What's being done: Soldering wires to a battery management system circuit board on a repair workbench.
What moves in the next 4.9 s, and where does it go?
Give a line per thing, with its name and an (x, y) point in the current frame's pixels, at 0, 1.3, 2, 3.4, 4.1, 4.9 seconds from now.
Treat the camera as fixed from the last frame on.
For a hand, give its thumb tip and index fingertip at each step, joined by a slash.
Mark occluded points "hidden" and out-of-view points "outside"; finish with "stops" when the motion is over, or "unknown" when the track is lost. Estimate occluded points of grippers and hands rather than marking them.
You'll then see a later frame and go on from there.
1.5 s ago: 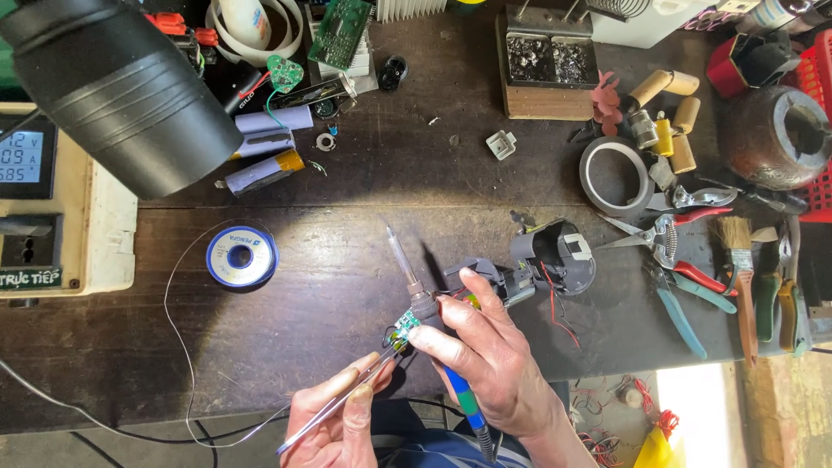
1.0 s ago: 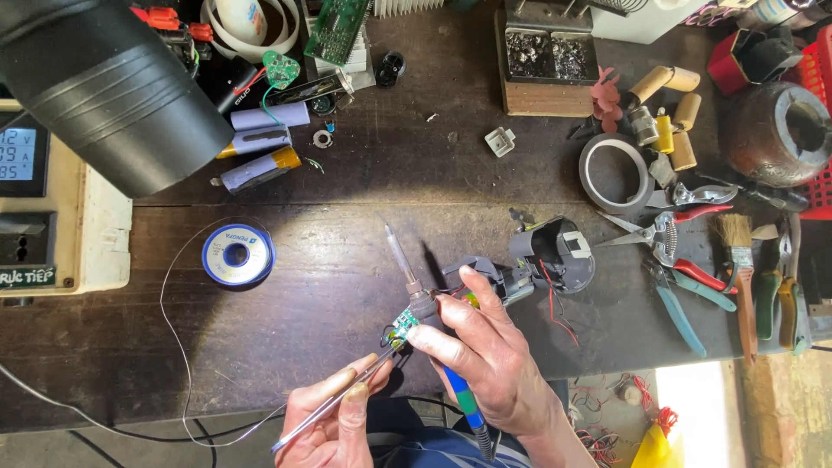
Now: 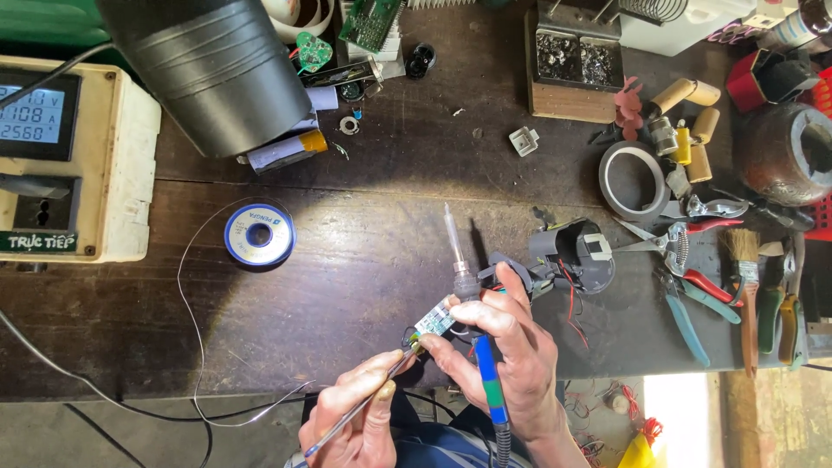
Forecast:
blue-handled soldering iron: (481, 335) (480, 337) (481, 336) (557, 393) (504, 374) (487, 364)
right hand: (425, 336)/(459, 316) (423, 335)/(460, 313) (426, 335)/(462, 316) (562, 416)/(557, 415) (474, 387)/(490, 375) (452, 350)/(475, 347)

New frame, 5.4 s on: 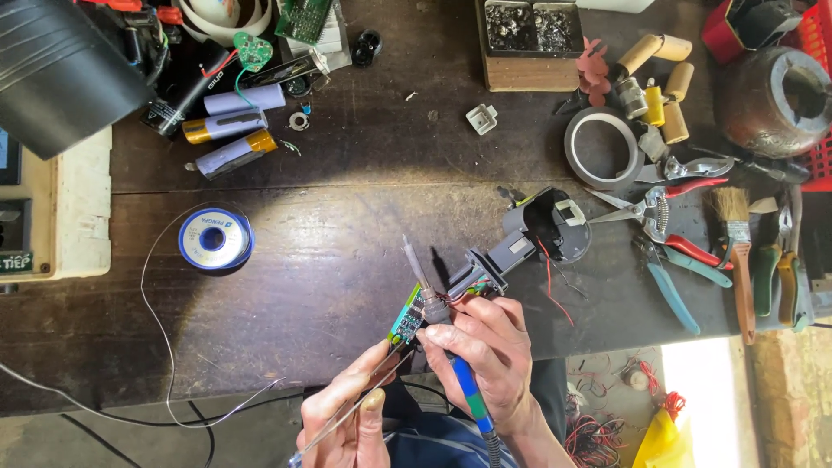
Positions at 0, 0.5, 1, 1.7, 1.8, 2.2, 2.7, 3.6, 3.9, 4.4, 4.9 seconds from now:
metal tweezers: (348, 408) (351, 407) (355, 403) (357, 395) (358, 395) (360, 392) (347, 380) (351, 383) (360, 396) (375, 395) (365, 391)
left hand: (374, 391)/(366, 366) (375, 390)/(370, 371) (380, 385)/(377, 367) (381, 382)/(380, 360) (381, 381)/(381, 361) (383, 381)/(385, 364) (371, 368)/(369, 356) (374, 371)/(373, 357) (384, 383)/(382, 360) (393, 388)/(395, 372) (388, 377)/(388, 364)
right hand: (421, 334)/(436, 333) (423, 331)/(438, 331) (423, 329)/(439, 329) (426, 325)/(442, 327) (427, 325)/(442, 326) (428, 325)/(443, 324) (429, 323)/(443, 324) stops

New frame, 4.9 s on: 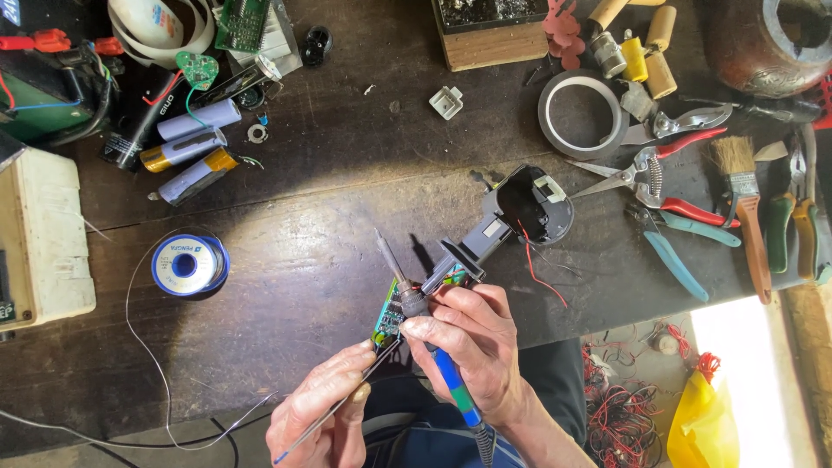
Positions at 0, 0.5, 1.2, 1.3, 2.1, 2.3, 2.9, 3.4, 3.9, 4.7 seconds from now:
metal tweezers: (338, 403) (323, 384) (316, 375) (316, 374) (336, 400) (338, 401) (331, 399) (326, 399) (322, 404) (320, 397)
left hand: (361, 386)/(361, 373) (344, 372)/(342, 360) (338, 364)/(340, 355) (339, 365)/(341, 355) (360, 386)/(357, 370) (363, 388)/(357, 369) (354, 384)/(348, 377) (352, 384)/(341, 376) (345, 395)/(334, 377) (345, 386)/(336, 368)

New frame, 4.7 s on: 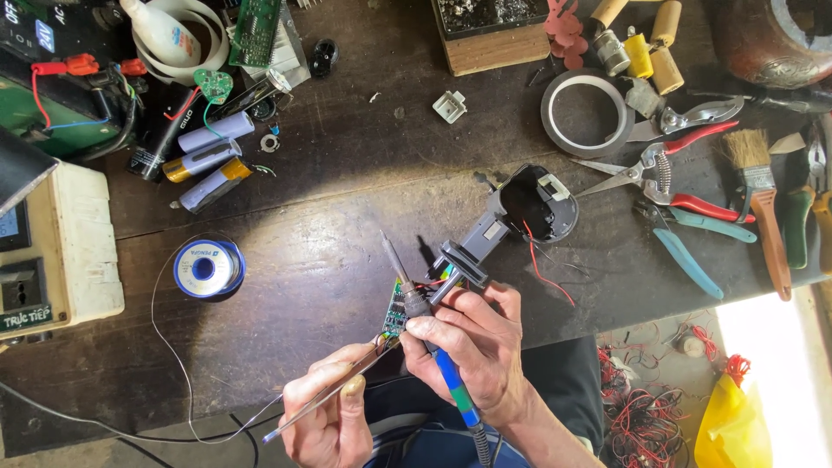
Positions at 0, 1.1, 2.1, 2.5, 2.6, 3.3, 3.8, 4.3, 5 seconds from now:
blue-handled soldering iron: (435, 342) (436, 342) (437, 341) (444, 350) (460, 364) (518, 389) (512, 386) stops
right hand: (404, 324)/(416, 325) (403, 325)/(418, 324) (407, 322)/(418, 323) (408, 345)/(428, 335) (434, 371)/(449, 359) (474, 382)/(492, 374) (469, 376)/(488, 370) (466, 372)/(485, 368) (463, 371)/(472, 385)

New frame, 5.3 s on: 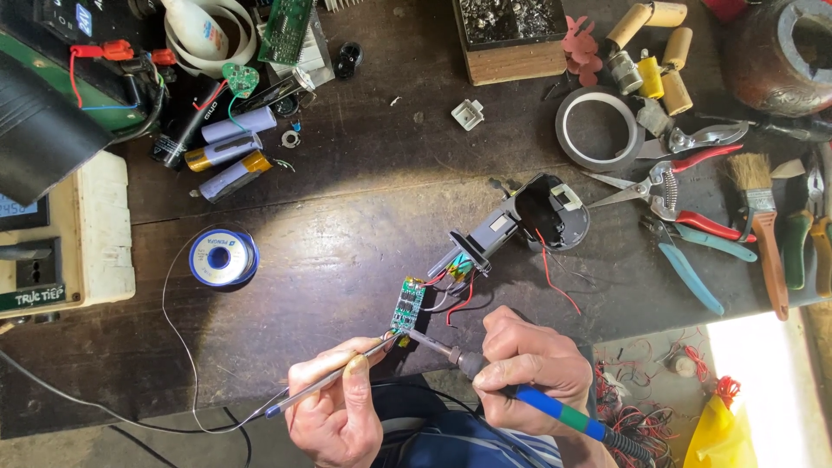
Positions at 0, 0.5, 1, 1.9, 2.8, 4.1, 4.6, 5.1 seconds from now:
blue-handled soldering iron: (515, 389) (515, 389) (517, 389) (515, 389) (532, 380) (565, 367) stops
green BMS circuit board with wires: (407, 307) (407, 307) (408, 307) (407, 306) (406, 303) (423, 298) stops
left hand: (358, 362)/(355, 345) (356, 361)/(355, 348) (357, 360)/(355, 347) (356, 360)/(353, 345) (355, 356)/(351, 344) (358, 343)/(351, 339) stops
right hand: (470, 366)/(480, 380) (470, 368)/(479, 380) (473, 368)/(482, 380) (468, 374)/(475, 380) (489, 375)/(501, 380) (525, 371)/(542, 372) stops

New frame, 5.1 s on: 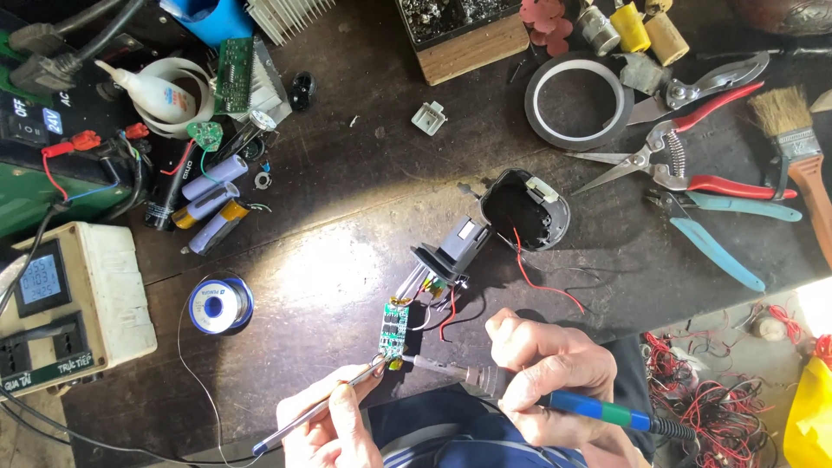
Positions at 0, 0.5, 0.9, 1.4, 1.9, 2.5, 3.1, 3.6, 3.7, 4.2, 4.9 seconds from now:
blue-handled soldering iron: (538, 396) (536, 398) (535, 403) (538, 406) (558, 389) (498, 390) (434, 373) stops
metal tweezers: (320, 406) (319, 407) (316, 408) (320, 408) (306, 422) (320, 291) (310, 301) stops
left hand: (340, 380)/(336, 376) (338, 385)/(338, 376) (339, 388)/(343, 376) (341, 390)/(340, 377) (334, 398)/(329, 387) (323, 314)/(299, 290) (384, 384)/(377, 354) (374, 381)/(369, 363) (381, 386)/(372, 362) (374, 377)/(370, 358) (357, 366)/(368, 360)
right hand: (500, 406)/(513, 410) (498, 401)/(509, 410) (494, 403)/(507, 414) (499, 412)/(509, 418) (533, 399)/(530, 390) (446, 390)/(470, 400) (415, 369)/(399, 368) (416, 365)/(397, 368) (415, 368)/(396, 368) (414, 372)/(398, 366) (413, 365)/(397, 365)

